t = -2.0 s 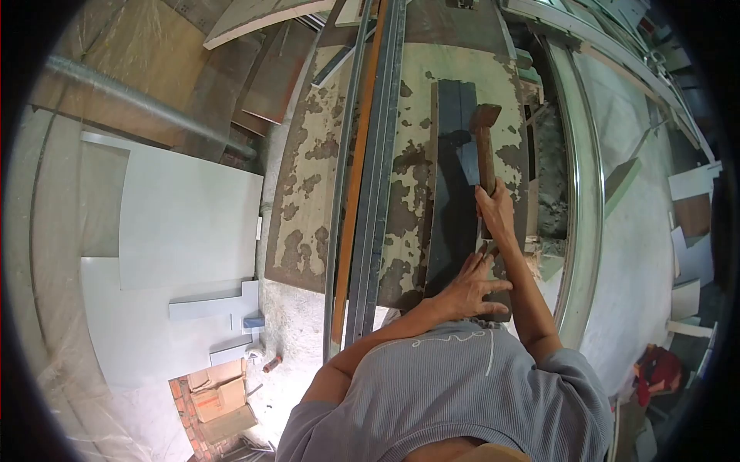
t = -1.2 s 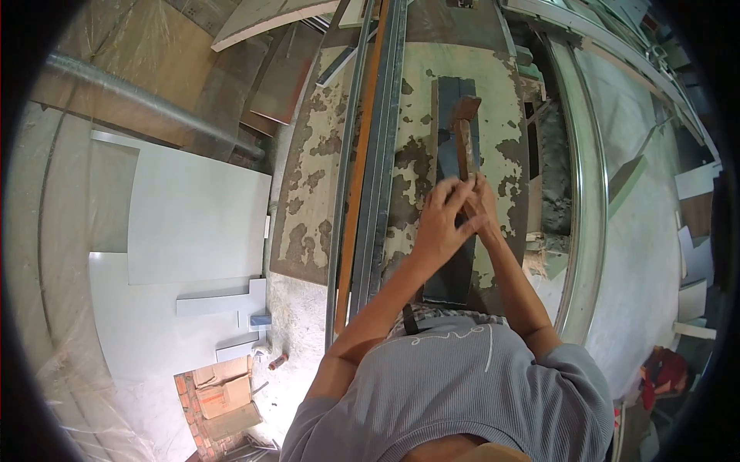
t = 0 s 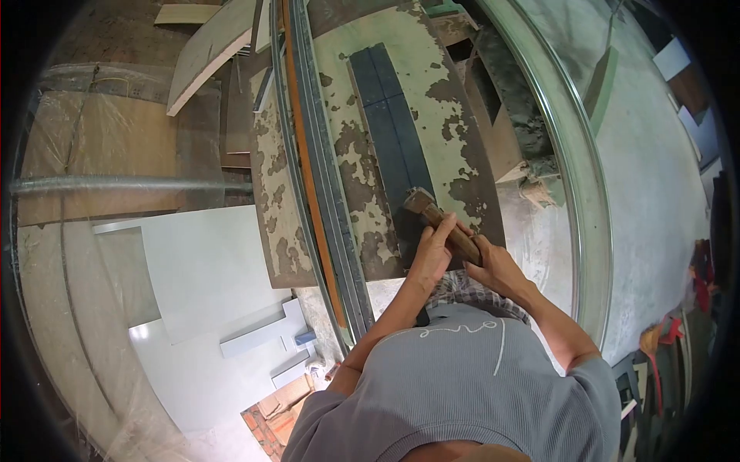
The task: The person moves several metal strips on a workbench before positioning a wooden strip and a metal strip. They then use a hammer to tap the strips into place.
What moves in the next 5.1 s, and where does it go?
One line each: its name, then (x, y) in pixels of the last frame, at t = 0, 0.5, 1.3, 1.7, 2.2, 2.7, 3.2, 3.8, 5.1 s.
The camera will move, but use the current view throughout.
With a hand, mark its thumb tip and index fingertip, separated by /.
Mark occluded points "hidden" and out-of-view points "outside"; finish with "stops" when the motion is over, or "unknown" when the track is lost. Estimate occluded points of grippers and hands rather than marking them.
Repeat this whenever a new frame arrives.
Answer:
wooden-handled hammer: (442, 224) (446, 238) (436, 247) (479, 287) (450, 285) (449, 275) (450, 272) (460, 226) (454, 167)
left hand: (451, 215)/(456, 218) (441, 212)/(441, 218) (429, 225)/(430, 227) (479, 276)/(480, 273) (447, 277)/(450, 275) (439, 264)/(448, 264) (437, 263)/(452, 264) (453, 222)/(457, 225) (442, 147)/(425, 136)
right hand: (468, 266)/(475, 247) (480, 287)/(484, 262) (474, 282)/(474, 261) (511, 324)/(511, 298) (496, 313)/(491, 288) (498, 299)/(491, 277) (500, 292)/(493, 271) (482, 270)/(481, 243) (463, 215)/(473, 190)

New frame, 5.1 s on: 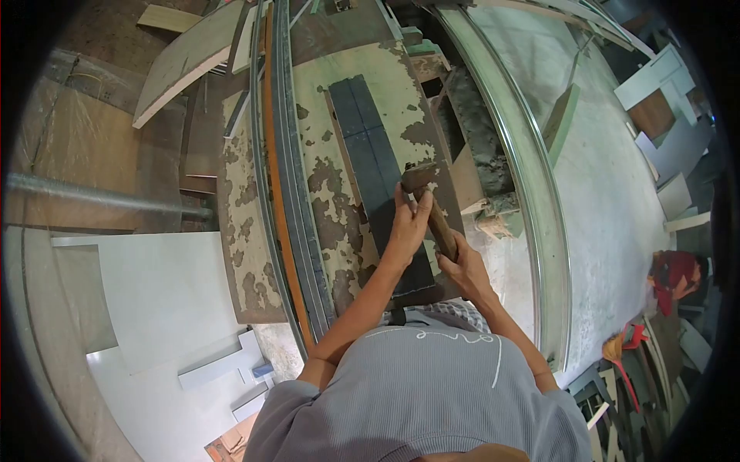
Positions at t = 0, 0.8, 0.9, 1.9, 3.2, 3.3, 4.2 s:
wooden-handled hammer: (431, 210) (363, 103) (362, 98) (378, 163) (415, 243) (407, 246) (442, 308)
left hand: (422, 192)/(403, 179) (368, 86)/(369, 97) (369, 84)/(370, 93) (385, 139)/(384, 147) (421, 223)/(423, 231) (413, 225)/(415, 235) (448, 304)/(447, 300)
right hand: (439, 256)/(447, 231) (373, 159)/(387, 132) (370, 151)/(384, 130) (384, 219)/(401, 189) (444, 304)/(448, 268) (439, 307)/(442, 270) (465, 351)/(470, 326)

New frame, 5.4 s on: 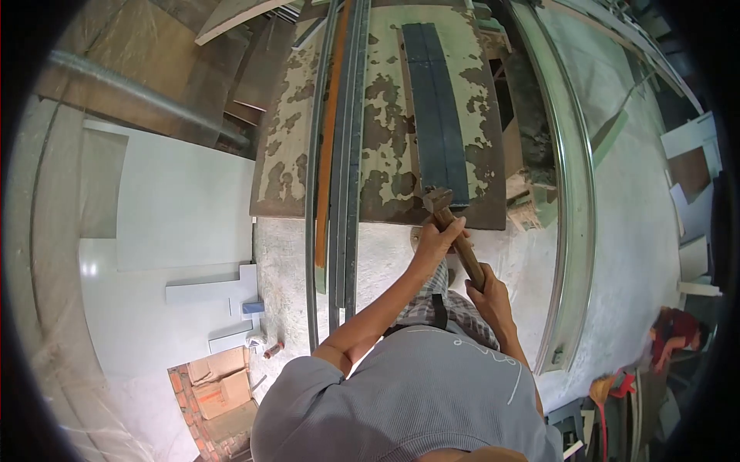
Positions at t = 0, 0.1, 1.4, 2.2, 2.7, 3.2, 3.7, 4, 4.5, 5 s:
wooden-handled hammer: (454, 234) (454, 234) (458, 225) (496, 179) (496, 178) (495, 177) (495, 179) (495, 183) (492, 187) (494, 190)
wide dark gray panel: (436, 113) (436, 113) (436, 113) (436, 113) (437, 115) (419, 113) (401, 115) stops
left hand: (461, 219)/(458, 223) (461, 218)/(460, 227) (470, 216)/(473, 223) (439, 109)/(422, 110) (454, 87)/(432, 63) (435, 83)/(418, 60) (415, 78)/(398, 60) (342, 45)/(325, 36) (309, 47)/(291, 44) (299, 50)/(295, 46)
right hand: (469, 285)/(476, 268) (469, 285)/(476, 267) (468, 263)/(476, 243) (486, 206)/(493, 204) (490, 201)/(496, 203) (491, 202)/(496, 202) (488, 200)/(494, 203) (486, 205)/(493, 205) (485, 207)/(492, 204) (483, 211)/(491, 205)

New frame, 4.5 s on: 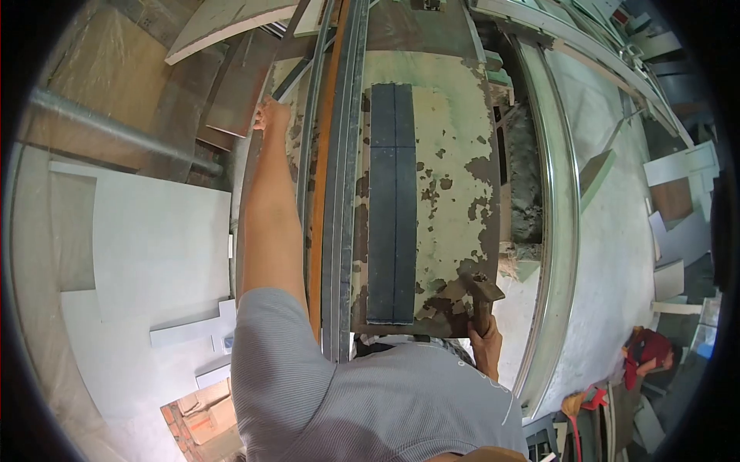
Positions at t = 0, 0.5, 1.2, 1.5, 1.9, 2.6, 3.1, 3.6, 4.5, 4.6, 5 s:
wooden-handled hammer: (481, 304) (482, 305) (482, 304) (481, 304) (481, 304) (481, 305) (480, 305) (482, 304) (453, 197) (450, 186) (449, 170)
short dark strip with white edge: (290, 80) (293, 77) (295, 98) (287, 109) (295, 112) hidden hidden hidden hidden hidden hidden
narrow gray strip with white edge: hidden hidden (262, 94) (262, 94) (262, 94) (298, 88) (291, 96) stops
left hand: (289, 106)/(267, 98) (277, 104)/(272, 97) (289, 123)/(280, 113) (278, 139)/(266, 126) (289, 144)/(273, 134) (280, 127)/(264, 124) (268, 140)/(257, 132) (326, 129)/(311, 129) (336, 139)/(313, 133) stops
right hand: (471, 326)/(478, 319) (470, 328)/(478, 319) (471, 327)/(479, 319) (471, 327)/(479, 318) (471, 327)/(479, 318) (470, 327)/(478, 318) (470, 326)/(478, 318) (471, 326)/(478, 318) (444, 201)/(447, 207) (442, 184)/(445, 191) (441, 165)/(444, 175)

